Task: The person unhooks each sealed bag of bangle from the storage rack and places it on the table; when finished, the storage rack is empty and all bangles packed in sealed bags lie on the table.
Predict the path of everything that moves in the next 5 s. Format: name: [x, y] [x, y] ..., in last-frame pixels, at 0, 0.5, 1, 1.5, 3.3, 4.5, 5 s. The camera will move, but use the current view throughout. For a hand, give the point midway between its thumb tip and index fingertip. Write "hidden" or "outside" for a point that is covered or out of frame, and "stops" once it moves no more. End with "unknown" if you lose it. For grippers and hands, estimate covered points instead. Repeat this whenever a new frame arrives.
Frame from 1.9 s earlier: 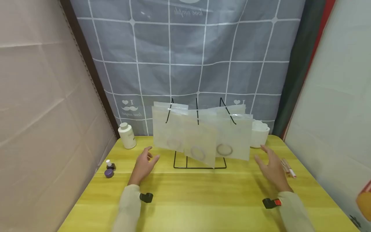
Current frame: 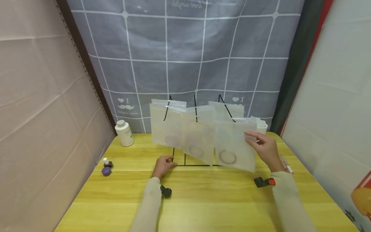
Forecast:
sealed bag with dark brown bangle: [235, 146] [240, 148] [275, 176] [302, 206] [311, 201] stops
sealed bag with pale white bangle: [230, 113] [230, 113] [230, 113] [230, 113] [230, 113] [225, 127] [227, 131]
right hand: [248, 137] [251, 139] [293, 163] [315, 201] [312, 175] [234, 121] [237, 125]

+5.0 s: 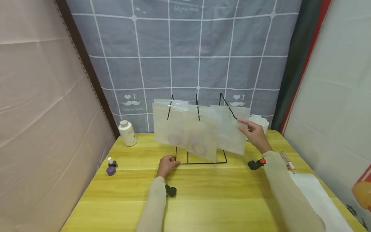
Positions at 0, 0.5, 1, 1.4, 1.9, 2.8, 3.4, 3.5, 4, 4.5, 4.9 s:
sealed bag with pale white bangle: [231, 130] [234, 135] [244, 140] [258, 170] [262, 190] [266, 186] [265, 172] stops
right hand: [240, 124] [245, 129] [257, 138] [268, 160] [268, 179] [272, 181] [246, 148] [239, 145] [214, 136] [211, 131] [213, 134]

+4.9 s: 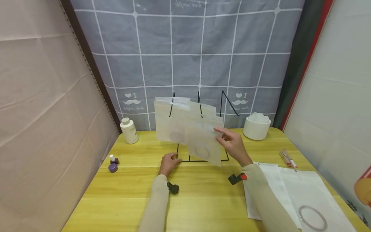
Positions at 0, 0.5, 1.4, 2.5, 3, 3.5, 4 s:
sealed bag with blue-lavender bangle: [205, 139] [208, 143] [232, 196] [229, 189] stops
sealed bag with mauve bangle: [206, 111] [206, 111] [206, 111] [206, 111] [206, 111] [206, 111] [205, 125]
right hand: [216, 134] [220, 138] [242, 178] [241, 175] [240, 143] [217, 127] [211, 120]

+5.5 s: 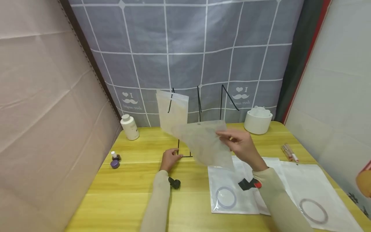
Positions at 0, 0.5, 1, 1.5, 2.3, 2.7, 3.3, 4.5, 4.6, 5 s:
sealed bag with mauve bangle: [204, 144] [204, 189] [194, 185] stops
sealed bag with pink bangle: [173, 116] [173, 116] [173, 116] [173, 116] [173, 116] [173, 116] [172, 119] [171, 133] [171, 134] [168, 139]
left hand: [180, 153] [180, 153] [180, 153] [180, 153] [180, 153] [174, 147] [160, 113] [158, 124] [158, 125] [155, 128]
right hand: [219, 139] [211, 170] [205, 172] [222, 155] [228, 153] stops

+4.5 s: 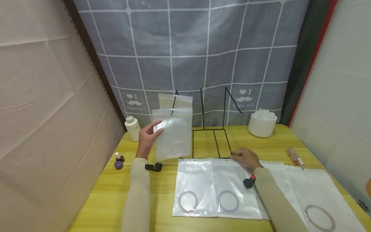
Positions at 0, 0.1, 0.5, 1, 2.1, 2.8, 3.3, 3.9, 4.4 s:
sealed bag with pink bangle: [173, 134] [173, 135] [170, 140] [164, 156] [162, 189] stops
sealed bag with purple bangle: [176, 102] [176, 102] [176, 102] [176, 102] [176, 102] [176, 102] [176, 102] [178, 113] [178, 119]
left hand: [161, 125] [161, 126] [158, 129] [153, 145] [154, 177] [162, 145] [164, 113] [167, 111] [165, 114]

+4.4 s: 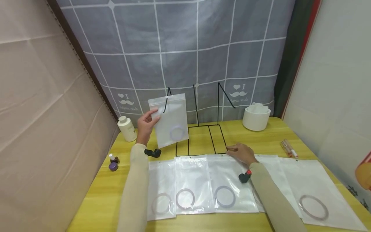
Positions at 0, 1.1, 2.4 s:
sealed bag with purple bangle: [170, 121] [154, 149] [133, 199]
left hand: [157, 113] [141, 133] [122, 182]

